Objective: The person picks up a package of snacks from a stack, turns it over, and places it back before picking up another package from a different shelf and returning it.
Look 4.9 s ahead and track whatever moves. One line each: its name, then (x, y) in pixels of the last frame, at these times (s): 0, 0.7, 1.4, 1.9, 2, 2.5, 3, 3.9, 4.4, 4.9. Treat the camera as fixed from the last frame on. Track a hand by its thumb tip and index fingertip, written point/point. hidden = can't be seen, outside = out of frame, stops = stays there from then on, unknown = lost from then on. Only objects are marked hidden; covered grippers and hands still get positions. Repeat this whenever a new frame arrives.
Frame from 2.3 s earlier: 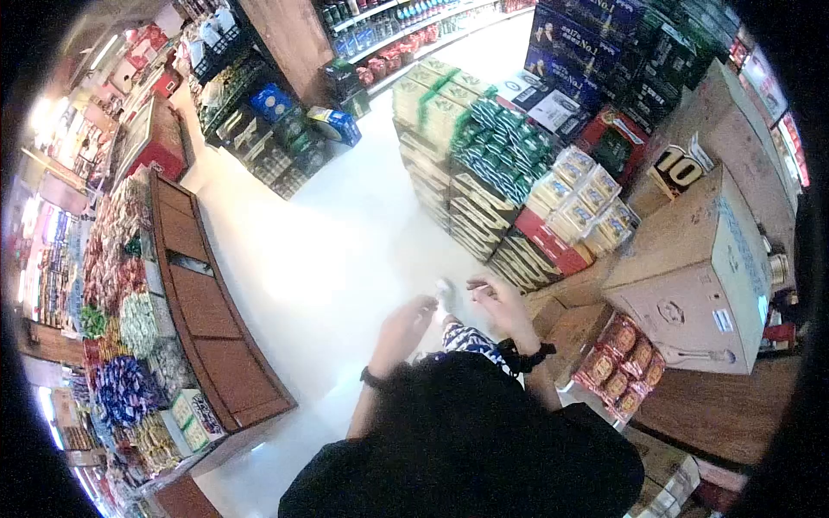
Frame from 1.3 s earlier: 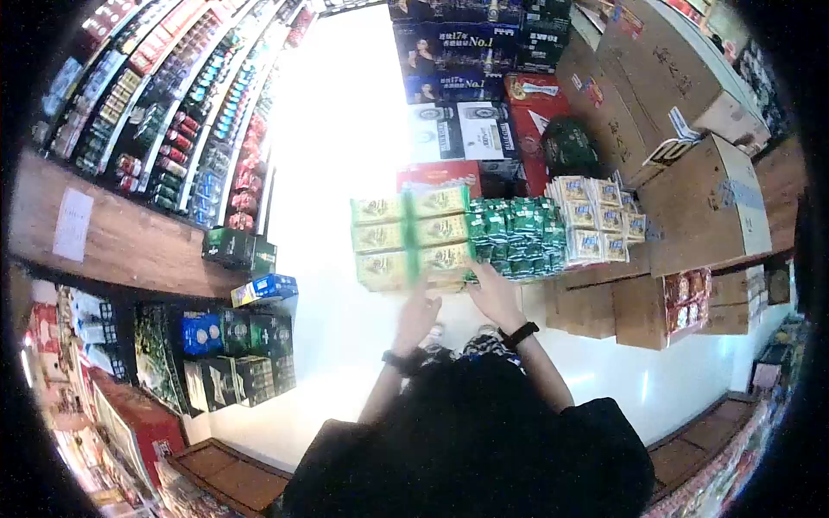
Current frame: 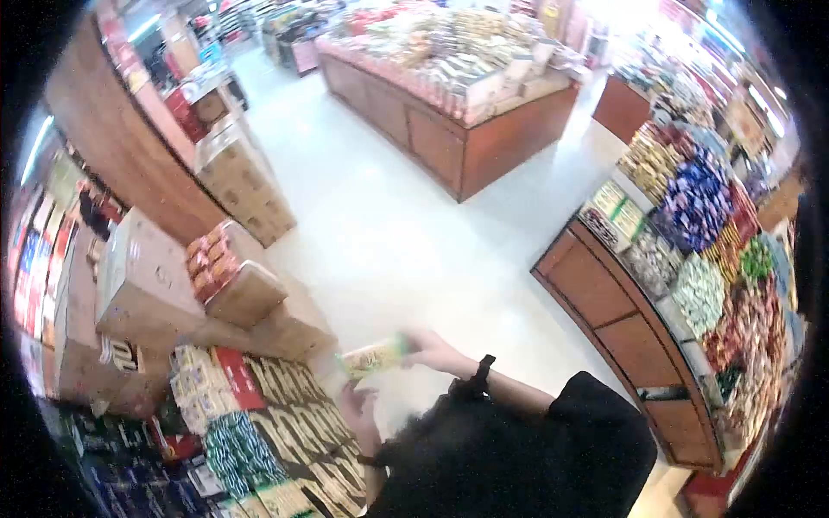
yellow-green cracker pack: (372, 357) (585, 265) (608, 211) (610, 200) (612, 196) (613, 195) (614, 193) (609, 197) stops
left hand: (370, 395)/(349, 377) (570, 263)/(565, 257) (597, 198)/(597, 192) (610, 184)/(608, 181) (612, 181)/(611, 177) (613, 181)/(612, 177) (615, 180)/(617, 173) (549, 204)/(543, 206) (507, 296)/(501, 297) (495, 363)/(488, 367)
right hand: (400, 358)/(392, 341) (593, 279)/(599, 273) (613, 222)/(619, 222) (616, 205)/(619, 205) (621, 201)/(625, 200) (625, 198)/(627, 195) (625, 193)/(629, 187) (663, 56)/(664, 44) (662, 51)/(652, 23) (656, 90)/(637, 57)

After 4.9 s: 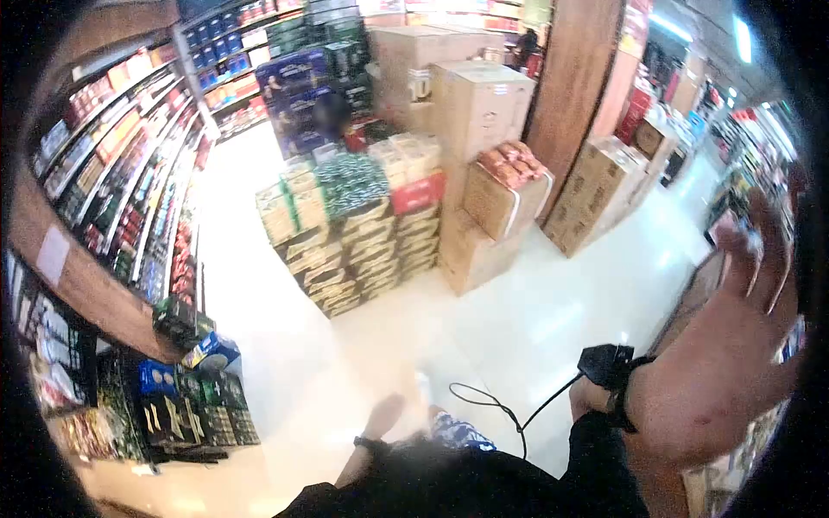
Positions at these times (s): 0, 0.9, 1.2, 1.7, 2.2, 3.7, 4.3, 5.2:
yellow-green cracker pack: hidden (309, 202) (309, 202) (309, 199) (311, 201) (367, 277) (440, 447) outside
left hand: (403, 406)/(402, 400) (340, 280)/(339, 273) (320, 239)/(314, 223) (307, 214)/(294, 203) (307, 206)/(299, 201) (353, 261)/(363, 259) (440, 426)/(448, 423) outside
right hand: (645, 478)/(690, 393) (365, 243)/(363, 241) (341, 206)/(340, 197) (322, 191)/(326, 188) (325, 194)/(326, 187) (369, 300)/(372, 300) (417, 472)/(426, 477) outside

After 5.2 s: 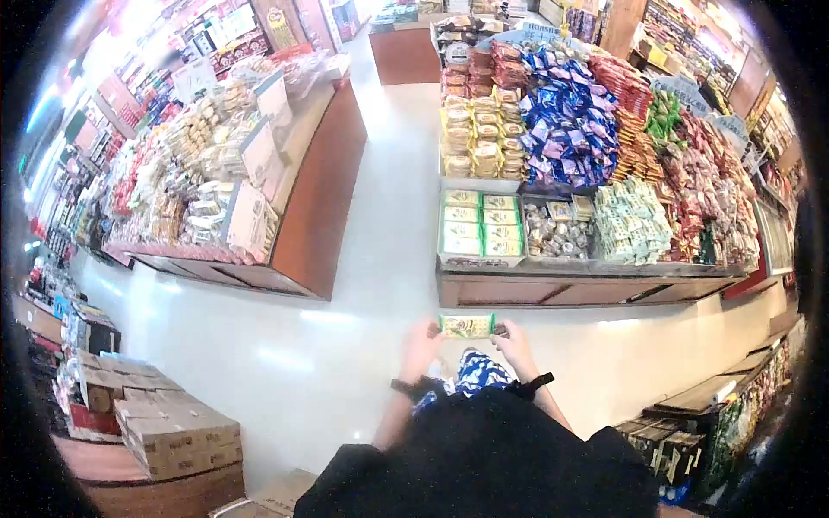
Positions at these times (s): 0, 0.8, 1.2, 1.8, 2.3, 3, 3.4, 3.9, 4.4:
yellow-green cracker pack: (466, 326) (459, 222) (462, 211) stops
left hand: (443, 334)/(436, 329) (444, 218)/(438, 219) (448, 202)/(443, 202) (433, 244)/(426, 240) (451, 440)/(446, 439) outside outside outside unknown
right hand: (491, 336)/(494, 327) (475, 225)/(478, 222) (477, 217)/(481, 215) (477, 227)/(476, 224) (441, 361)/(436, 360) outside outside outside outside

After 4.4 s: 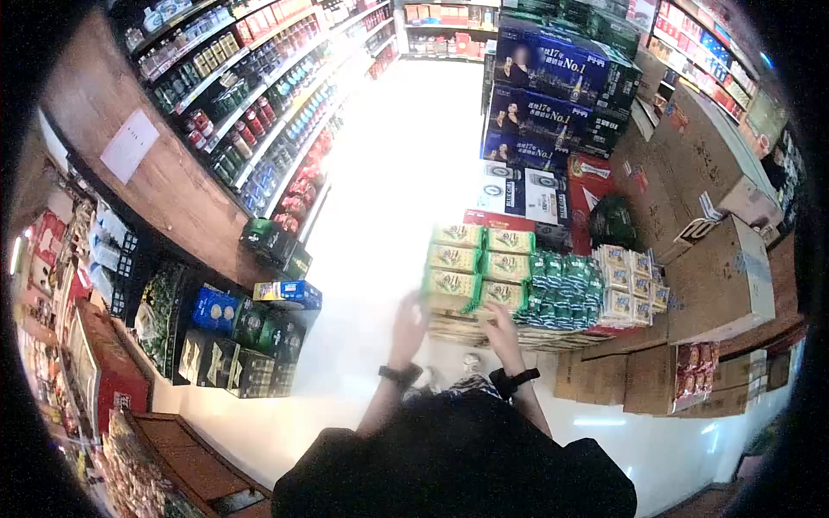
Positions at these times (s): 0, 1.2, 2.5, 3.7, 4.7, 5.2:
yellow-green cracker pack: (452, 287) (502, 337) outside outside outside hidden
left hand: (430, 309)/(422, 294) (487, 334)/(493, 317) outside outside outside outside
right hand: (483, 324)/(485, 306) (527, 358)/(534, 352) outside outside outside outside

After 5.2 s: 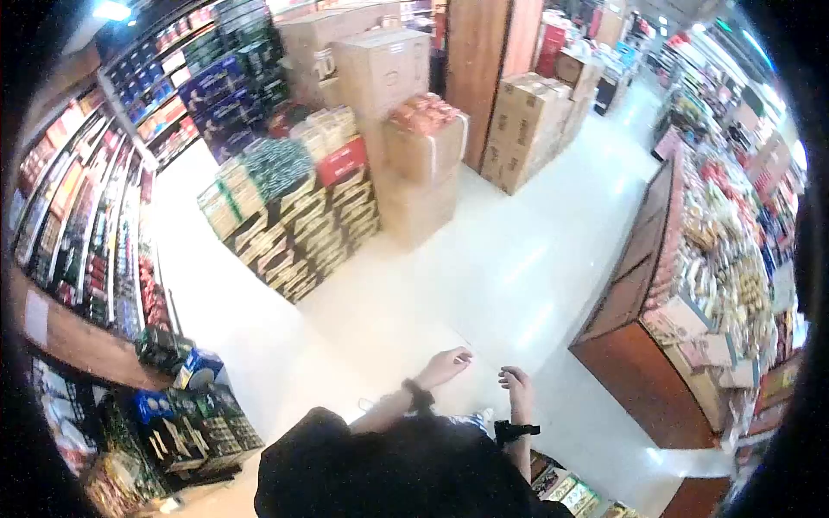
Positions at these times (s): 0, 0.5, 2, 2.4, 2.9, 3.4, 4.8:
yellow-green cracker pack: hidden (207, 207) (192, 180) (193, 183) (217, 164) (299, 180) (520, 462)
left hand: (467, 364)/(470, 356) (331, 325)/(332, 323) (194, 207)/(191, 204) (194, 202)/(192, 200) (221, 191)/(218, 187) (297, 201)/(301, 193) (520, 431)/(527, 436)
right hand: (507, 375)/(503, 371) (362, 313)/(358, 312) (218, 189)/(216, 184) (217, 194)/(217, 190) (239, 183)/(242, 176) (319, 212)/(330, 203) (490, 473)/(497, 473)

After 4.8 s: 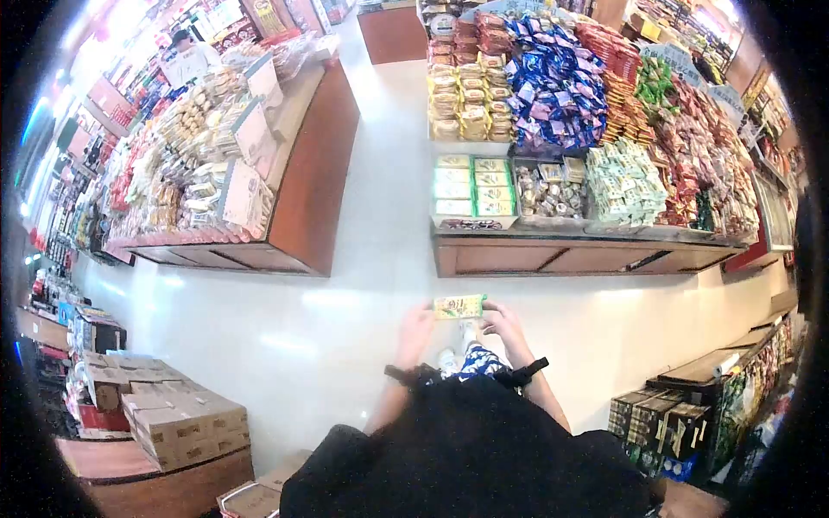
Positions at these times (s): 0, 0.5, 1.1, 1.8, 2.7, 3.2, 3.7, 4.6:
yellow-green cracker pack: (459, 307) (456, 217) (453, 201) (448, 199) hidden hidden hidden hidden
left hand: (430, 317)/(428, 304) (434, 223)/(433, 220) (435, 207)/(435, 206) (398, 258)/(398, 254) (493, 484)/(485, 481) outside outside outside
right hand: (488, 318)/(482, 307) (474, 229)/(472, 223) (469, 217)/(469, 210) (418, 218)/(412, 220) (464, 464)/(465, 464) outside outside outside

